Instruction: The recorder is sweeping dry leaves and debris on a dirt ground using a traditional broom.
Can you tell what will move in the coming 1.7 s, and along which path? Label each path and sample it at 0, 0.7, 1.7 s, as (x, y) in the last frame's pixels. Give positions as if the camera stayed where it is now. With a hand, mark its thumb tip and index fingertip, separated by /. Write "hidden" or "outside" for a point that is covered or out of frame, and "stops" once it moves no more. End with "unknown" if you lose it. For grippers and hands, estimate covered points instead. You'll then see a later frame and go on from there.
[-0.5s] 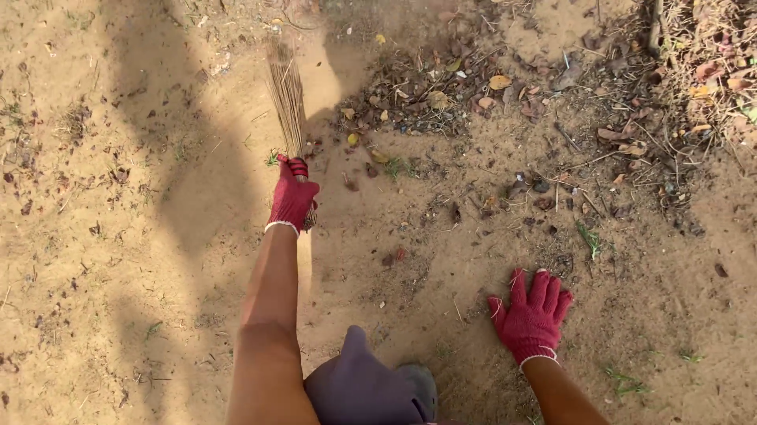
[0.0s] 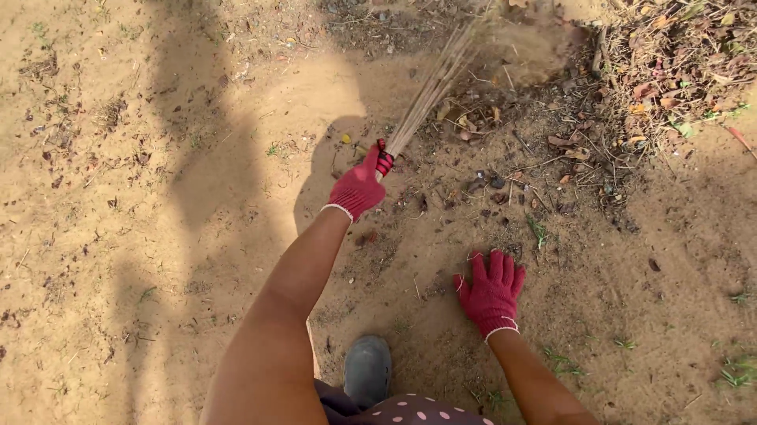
stick broom with red binding: (420, 109) (361, 180) (412, 20)
left hand: (374, 184)/(368, 140) (372, 238)/(345, 204) (393, 80)/(387, 51)
right hand: (463, 272)/(488, 247) (540, 245)/(577, 231) (542, 246)/(581, 233)

